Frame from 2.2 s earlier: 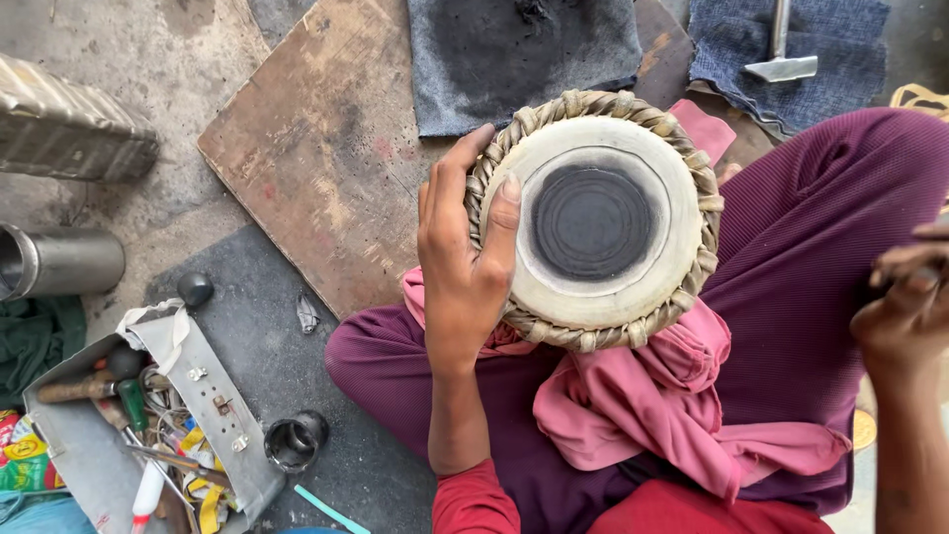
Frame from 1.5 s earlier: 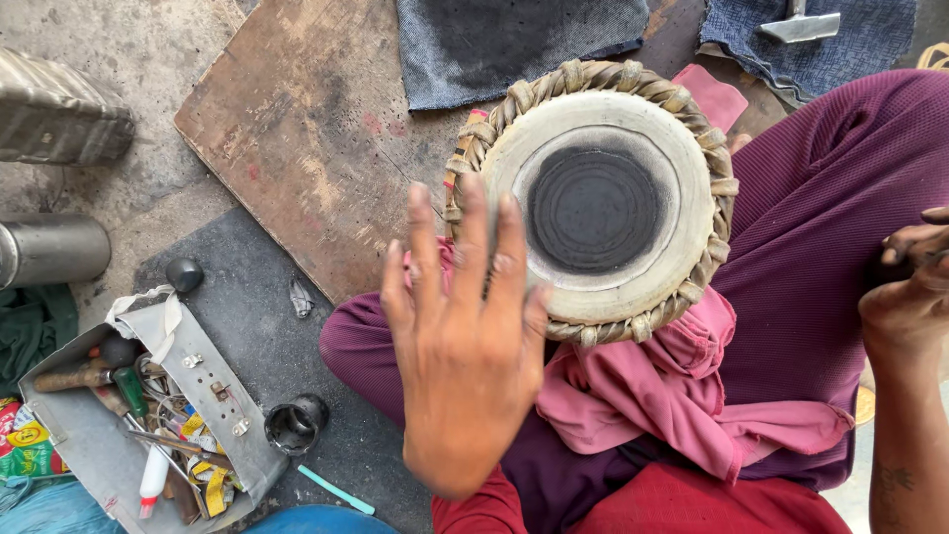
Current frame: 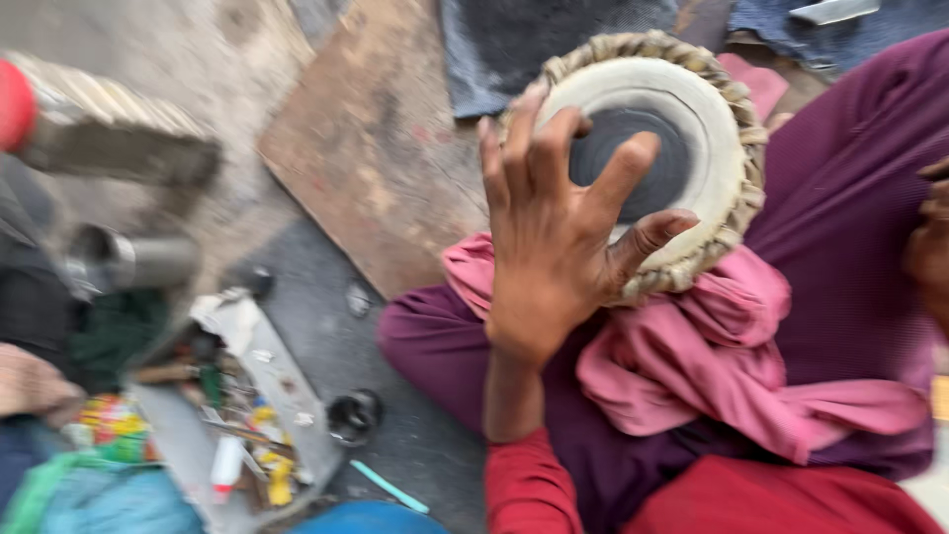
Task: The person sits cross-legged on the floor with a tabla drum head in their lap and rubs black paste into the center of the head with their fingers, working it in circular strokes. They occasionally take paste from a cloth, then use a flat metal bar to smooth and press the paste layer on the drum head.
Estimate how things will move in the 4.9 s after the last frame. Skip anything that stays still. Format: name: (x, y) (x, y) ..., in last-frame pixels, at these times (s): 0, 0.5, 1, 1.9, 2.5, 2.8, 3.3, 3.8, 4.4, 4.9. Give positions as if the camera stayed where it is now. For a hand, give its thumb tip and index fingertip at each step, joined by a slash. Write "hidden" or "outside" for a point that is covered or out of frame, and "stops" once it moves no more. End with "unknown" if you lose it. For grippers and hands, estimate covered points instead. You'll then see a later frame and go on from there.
tabla drum: (629, 166) (629, 166) (609, 101) (616, 135) (616, 170) (613, 173) (608, 170) (614, 159) (625, 153) (618, 140)
smooth black polishing stone: hidden outside (929, 197) (690, 142) (554, 111) hidden hidden hidden hidden hidden
left hand: (694, 242)/(634, 154) (672, 251)/(587, 133) (569, 106)/(518, 54) (540, 112)/(513, 66) (549, 135)/(530, 94) (552, 134)/(526, 96) (550, 140)/(525, 104) (552, 141)/(525, 100) (551, 122)/(508, 81) (554, 135)/(525, 97)

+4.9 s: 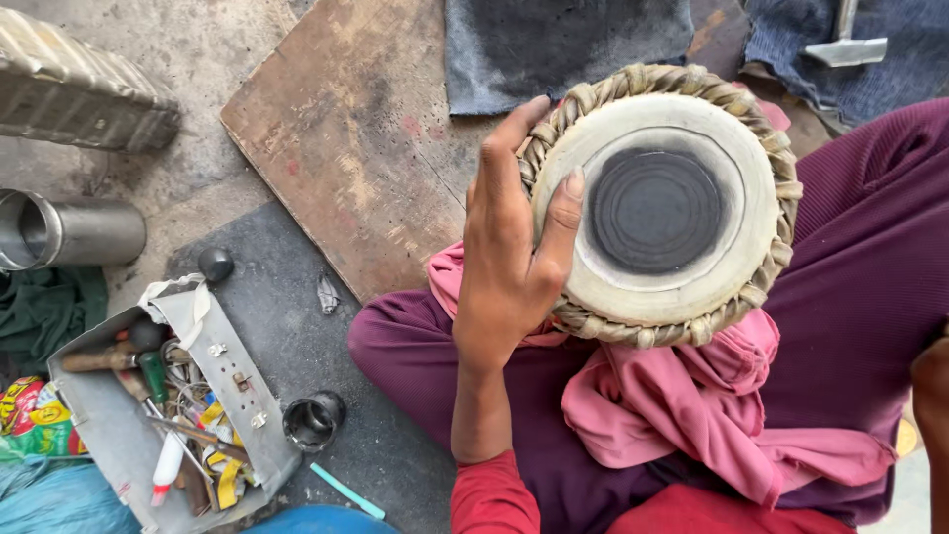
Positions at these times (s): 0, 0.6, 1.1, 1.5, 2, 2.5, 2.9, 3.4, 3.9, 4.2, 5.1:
tabla drum: (655, 208) (648, 194) (648, 194) (648, 194) (632, 198) (629, 186) (626, 205) stops
left hand: (567, 186)/(532, 125) (663, 341)/(624, 203) (749, 423)/(828, 384) (587, 231)/(574, 190) (560, 157)/(534, 111) (549, 143)/(538, 104) (553, 143)/(536, 115) (533, 154)/(500, 117) (540, 166)/(499, 124) (543, 169)/(500, 121) (536, 166)/(497, 128)
right hand: (875, 322)/(919, 288) (883, 320)/(918, 294) (891, 277)/(927, 254) (892, 195)/(908, 170) (550, 235)/(563, 169) (565, 351)/(555, 278) (550, 247)/(563, 172) (564, 292)/(563, 213) unknown

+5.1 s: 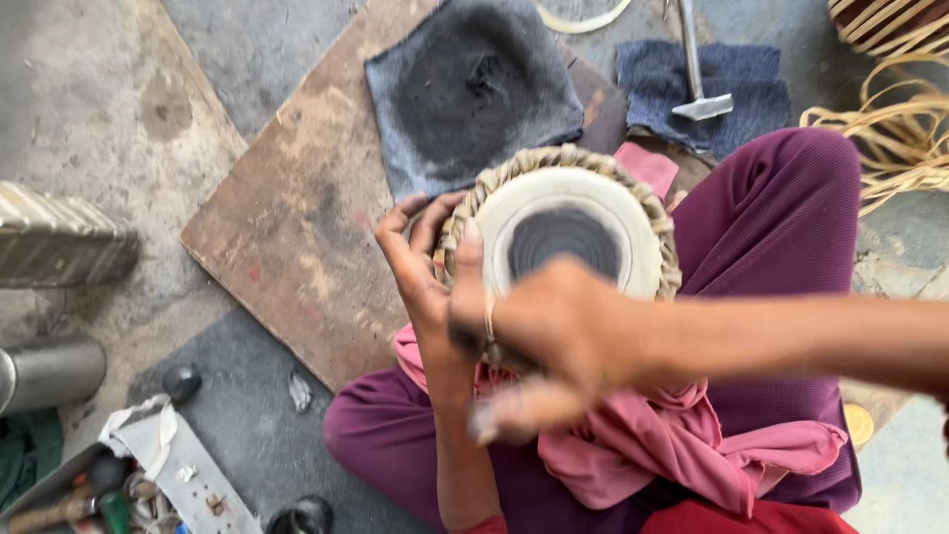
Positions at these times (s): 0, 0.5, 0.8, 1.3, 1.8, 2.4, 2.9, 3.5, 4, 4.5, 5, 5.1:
tabla drum: (562, 257) (558, 257) (556, 254) (561, 254) (567, 246) (573, 244) (575, 242) (586, 236) (591, 235) stops
smooth black polishing stone: hidden hidden hidden hidden hidden hidden hidden (785, 221) (791, 249) (604, 234) hidden hidden
left hand: (466, 228)/(422, 197) (468, 227)/(422, 195) (471, 226)/(425, 196) (462, 225)/(419, 192) (466, 217)/(424, 187) (475, 218)/(429, 185) (486, 217)/(447, 200) (488, 206)/(459, 193) (507, 219)/(475, 191) (636, 256)/(525, 204) (562, 192)/(534, 168) (550, 176)/(533, 152)

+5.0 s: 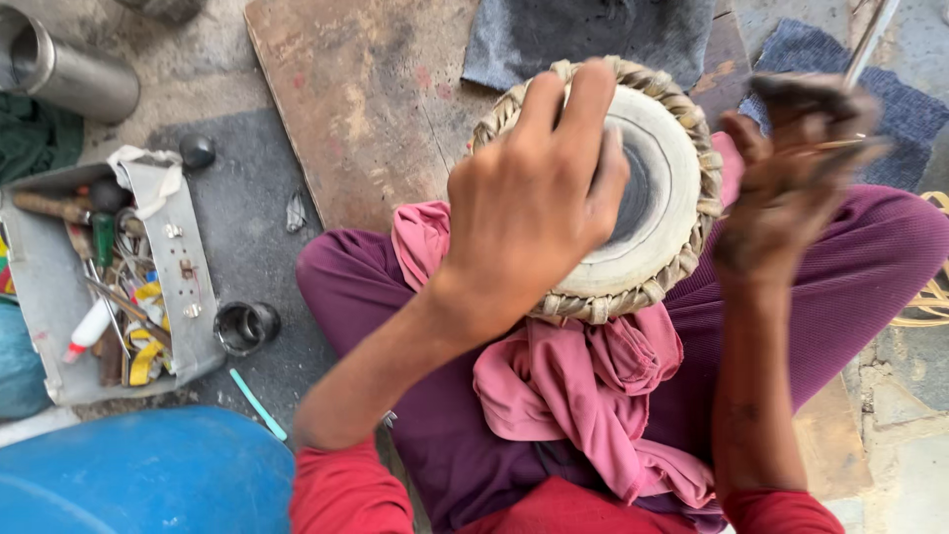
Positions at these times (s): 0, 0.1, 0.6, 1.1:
tabla drum: (593, 190) (590, 186) (557, 169) (522, 176)
left hand: (590, 139)/(573, 97) (587, 116)/(579, 76) (578, 35)/outside (558, 98)/(593, 82)
right hand: (871, 140)/(822, 66) (825, 125)/(752, 79) (724, 122)/(675, 100) (671, 135)/(634, 108)

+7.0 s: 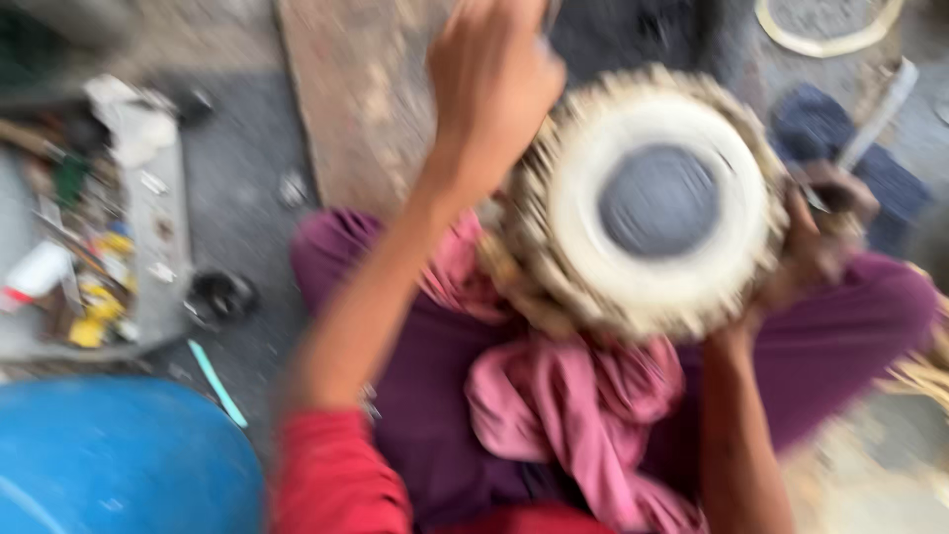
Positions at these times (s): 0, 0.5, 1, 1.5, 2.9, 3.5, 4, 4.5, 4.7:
tabla drum: (647, 205) (658, 268) (651, 269) (656, 267) (630, 287) (626, 290) (627, 289) (635, 277) (635, 275)
left hand: (512, 53)/outside (477, 121)/(458, 112) (463, 98)/(457, 106) (476, 96)/(460, 96) (535, 148)/(551, 149) (533, 149)/(547, 149) (534, 146)/(549, 149) (547, 131)/(563, 134) (541, 134)/(556, 138)
right hand: (798, 228)/(776, 191) (787, 296)/(755, 268) (821, 346)/(782, 299) (834, 314)/(791, 278) (667, 48)/(658, 28) (692, 35)/(684, 10) (654, 20)/(676, 14) unknown

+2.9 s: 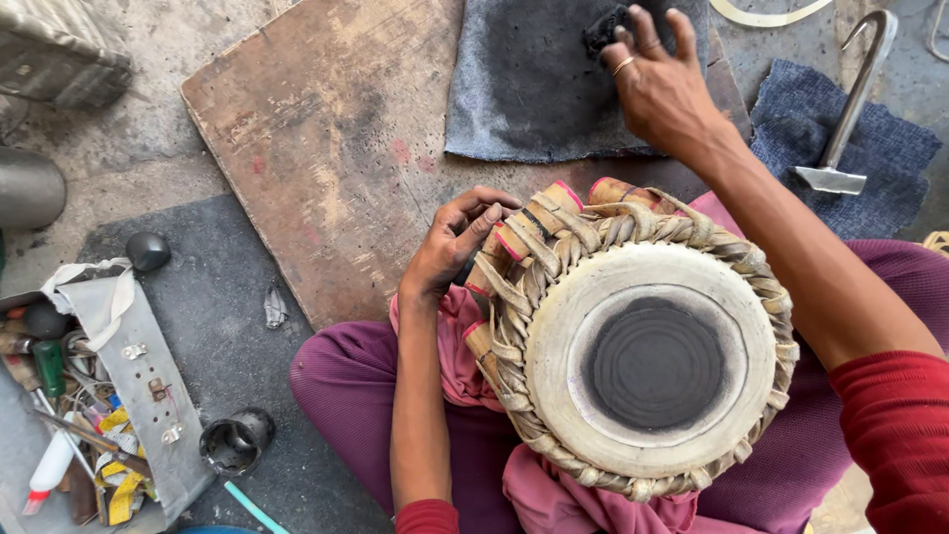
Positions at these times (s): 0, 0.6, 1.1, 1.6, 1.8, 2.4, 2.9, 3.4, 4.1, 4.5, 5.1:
tabla drum: (644, 350) (640, 352) (641, 351) (647, 341) (646, 338) (641, 360) (641, 360) (641, 360) (640, 378) stops
smooth black polishing stone: hidden hidden hidden hidden hidden (481, 488) (492, 507) outside stops
left hand: (504, 207)/(520, 200) (501, 207)/(516, 199) (502, 204)/(519, 197) (511, 194)/(529, 185) (505, 197)/(522, 191) (529, 470)/(501, 469) outside outside (605, 328)/(586, 270) (596, 333)/(582, 293) (585, 336)/(574, 298)
right hand: (617, 58)/(602, 37) (642, 38)/(625, 11) (596, 33)/(617, 15) unknown

